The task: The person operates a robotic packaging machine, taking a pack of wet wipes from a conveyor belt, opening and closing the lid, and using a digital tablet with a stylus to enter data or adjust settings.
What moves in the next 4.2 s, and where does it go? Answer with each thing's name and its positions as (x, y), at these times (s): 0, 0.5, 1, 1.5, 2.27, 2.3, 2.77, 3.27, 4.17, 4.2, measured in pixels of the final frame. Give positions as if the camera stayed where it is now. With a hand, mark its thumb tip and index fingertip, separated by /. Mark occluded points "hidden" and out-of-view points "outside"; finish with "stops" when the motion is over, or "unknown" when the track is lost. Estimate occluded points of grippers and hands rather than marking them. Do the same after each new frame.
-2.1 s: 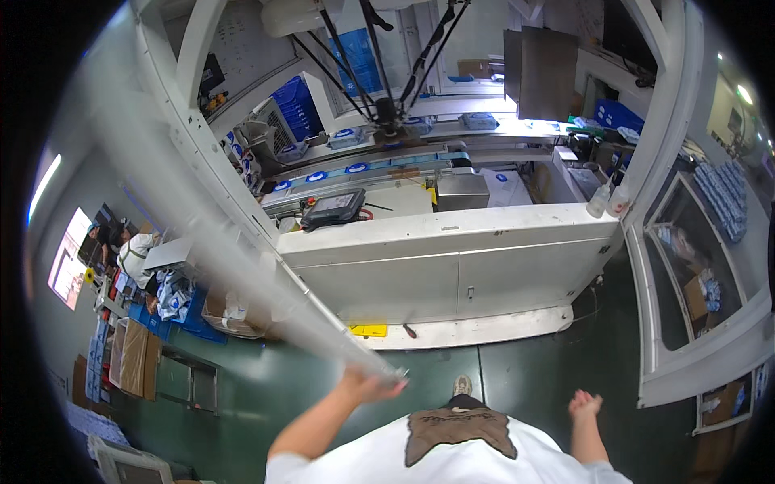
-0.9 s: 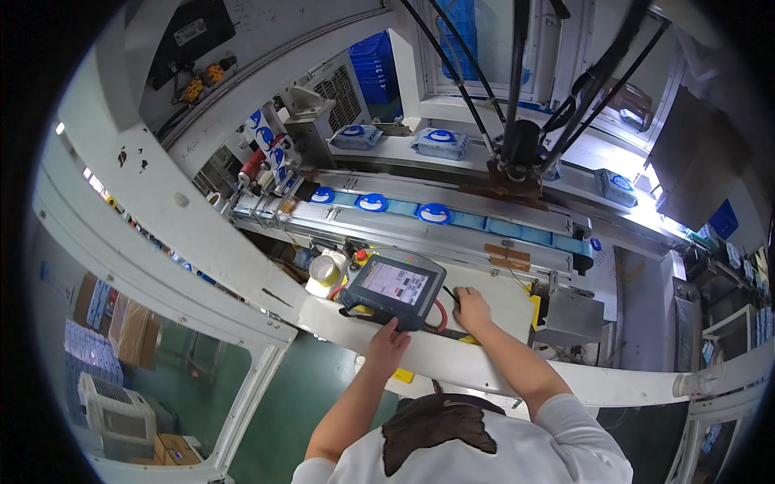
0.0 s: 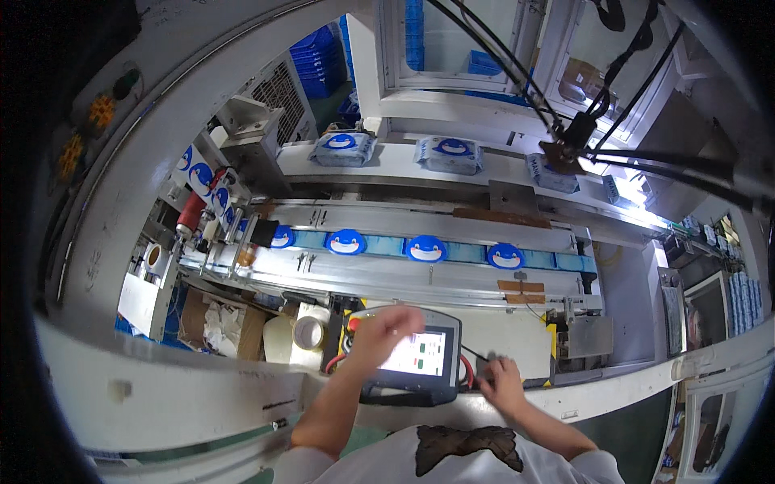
wet wipes pack with blue dolphin lid: (553, 174) (553, 174) (468, 160) (381, 165) (498, 462) (504, 460) (481, 425) (378, 302) (358, 154) (358, 154)
left hand: (414, 326)/(416, 319) (439, 181)/(442, 183) (441, 168)/(441, 172) (335, 201)/(342, 193) (381, 438)/(404, 404) (384, 436)/(407, 402) (371, 423)/(401, 387) (362, 323)/(376, 302) (367, 175)/(358, 178) (369, 181)/(362, 182)
right hand: (483, 379)/(489, 368) (485, 396)/(492, 384) (481, 399)/(488, 385) (478, 385)/(482, 374) (584, 402)/(570, 395) (591, 404)/(576, 396) (591, 404)/(564, 382) (419, 394)/(407, 363) (482, 401)/(490, 383) (481, 400)/(491, 380)

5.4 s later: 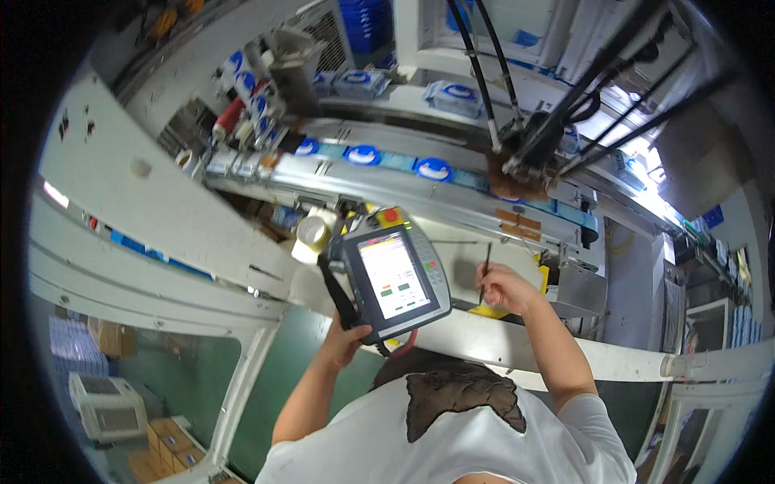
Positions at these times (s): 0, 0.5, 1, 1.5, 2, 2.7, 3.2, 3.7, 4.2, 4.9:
touchscreen robot control tablet: (391, 278) (399, 287) (396, 288) (395, 288) (390, 288) (389, 287) (388, 286) (387, 286) (392, 260) (399, 256)
black stylus: (486, 272) (430, 277) (425, 284) (412, 289) (422, 284) (417, 288) (424, 289) (465, 273) (477, 257) (477, 257)
left hand: (373, 328)/(370, 301) (363, 337)/(367, 308) (362, 337)/(365, 306) (360, 336)/(363, 305) (358, 336)/(362, 307) (355, 337)/(359, 307) (354, 336)/(359, 308) (352, 336)/(356, 309) (394, 310)/(385, 282) (404, 319)/(396, 319)
right hand: (479, 281)/(481, 280) (421, 278)/(425, 277) (417, 287)/(420, 287) (406, 291)/(410, 291) (413, 286)/(417, 286) (408, 292)/(412, 292) (415, 291)/(418, 290) (458, 274)/(458, 275) (532, 292)/(523, 294) (515, 314)/(518, 314)

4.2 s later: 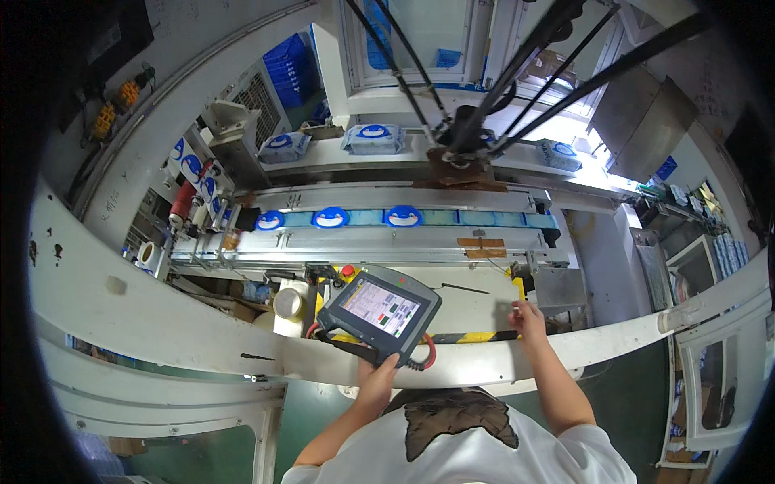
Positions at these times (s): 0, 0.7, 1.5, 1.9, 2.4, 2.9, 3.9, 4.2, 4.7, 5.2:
left hand: (396, 359)/(379, 335) (407, 363)/(400, 366) (405, 364)/(400, 366) (408, 363)/(403, 365) (408, 363)/(403, 365) (409, 364)/(403, 365) (409, 364)/(403, 366) (409, 365)/(404, 366) (405, 360)/(401, 362) (378, 177)/(380, 180)
right hand: (519, 301)/(511, 305) (509, 326)/(512, 325) (508, 329)/(510, 327) (509, 328)/(511, 326) (510, 328)/(512, 327) (509, 328)/(511, 326) (510, 328)/(511, 326) (511, 328)/(512, 326) (512, 327)/(514, 326) (518, 331)/(520, 330)

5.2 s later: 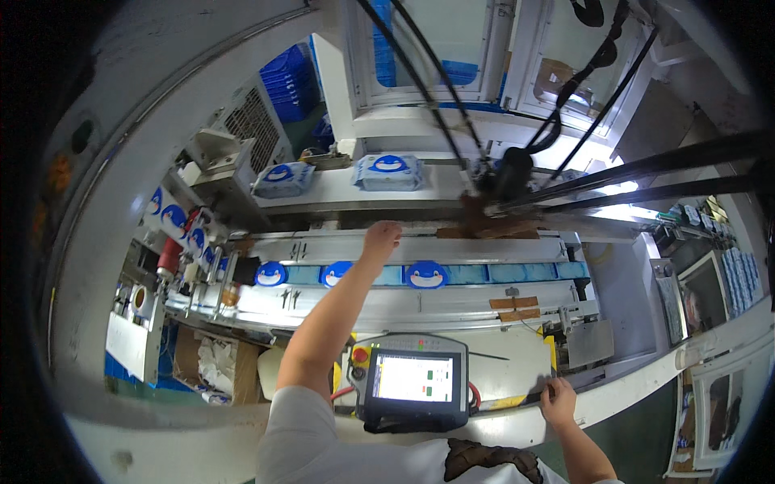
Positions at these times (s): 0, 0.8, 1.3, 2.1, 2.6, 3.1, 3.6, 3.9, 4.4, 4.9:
wet wipes pack with blue dolphin lid: hidden (534, 180) (534, 180) (407, 179) (410, 411) (478, 426) (521, 469) (531, 476) (523, 455) (433, 375)
left hand: (396, 225)/(399, 228) (406, 186)/(405, 188) (433, 186)/(438, 189) (385, 186)/(386, 185) (311, 390)/(333, 360) (474, 447)/(452, 402) (517, 468)/(510, 401) (494, 467)/(490, 409) (479, 466)/(474, 416) (413, 388)/(416, 355)
right hand: (547, 388)/(549, 386) (551, 401)/(553, 395) (550, 402)/(554, 395) (546, 395)/(549, 389) (514, 381)/(509, 371) (553, 396)/(546, 370) (550, 473)/(553, 451) (629, 415)/(595, 418) (612, 397)/(580, 394) (458, 429)/(453, 393)

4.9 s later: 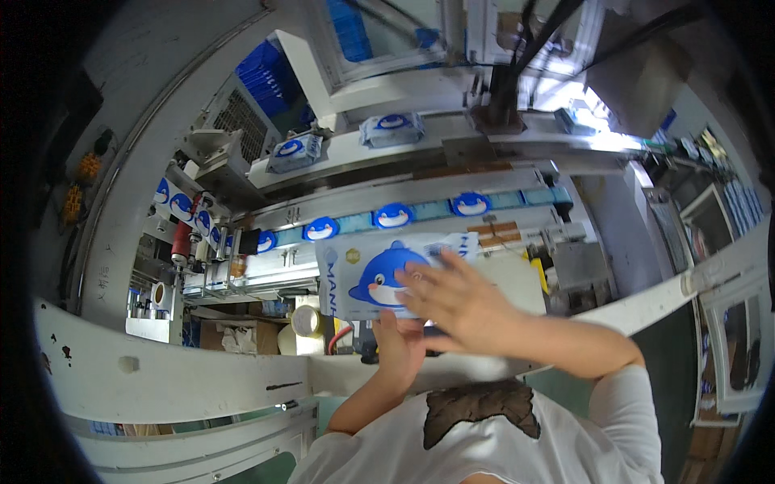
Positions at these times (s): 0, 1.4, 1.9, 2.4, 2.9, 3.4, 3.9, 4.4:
wet wipes pack with blue dolphin lid: (394, 276) (306, 120) (306, 120) (306, 120) hidden hidden hidden hidden
wet wipes pack with blue dolphin lid: hidden (486, 114) (486, 114) (389, 126) (333, 264) (452, 371) (454, 379) (461, 377)
left hand: (386, 299)/(391, 274) (370, 138)/(369, 139) (418, 134)/(425, 137) (377, 139)/(380, 139) (294, 300)/(304, 274) (429, 354)/(429, 324) (465, 356)/(467, 316) (447, 372)/(443, 329)
right hand: (428, 333)/(415, 293) (502, 341)/(502, 326) (502, 345)/(502, 327) (499, 343)/(501, 329) (491, 325)/(489, 309) (541, 323)/(539, 308) (500, 407)/(488, 381) (506, 290)/(498, 308)

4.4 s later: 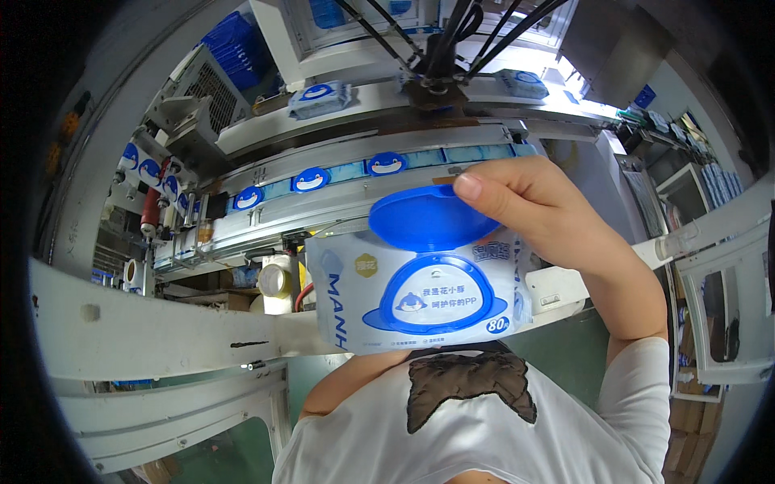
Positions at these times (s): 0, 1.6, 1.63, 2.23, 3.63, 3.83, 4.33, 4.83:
wet wipes pack with blue dolphin lid: (420, 290) (344, 94) (348, 97) (293, 112) hidden hidden hidden hidden
wet wipes pack with blue dolphin lid: hidden hidden hidden (454, 76) (250, 135) (320, 212) (471, 270) (495, 292)
left hand: (413, 315)/(407, 270) (345, 92)/(341, 108) (345, 96)/(334, 115) (328, 114)/(323, 116) (246, 211)/(254, 199) (279, 275)/(291, 249) (377, 287)/(390, 263) (402, 281)/(427, 268)
right hand: (459, 182)/(456, 219) (472, 296)/(471, 281) (472, 298)/(471, 283) (473, 301)/(471, 279) (463, 289)/(462, 268) (464, 233)/(456, 218) (558, 242)/(574, 210) (563, 215)/(541, 227)

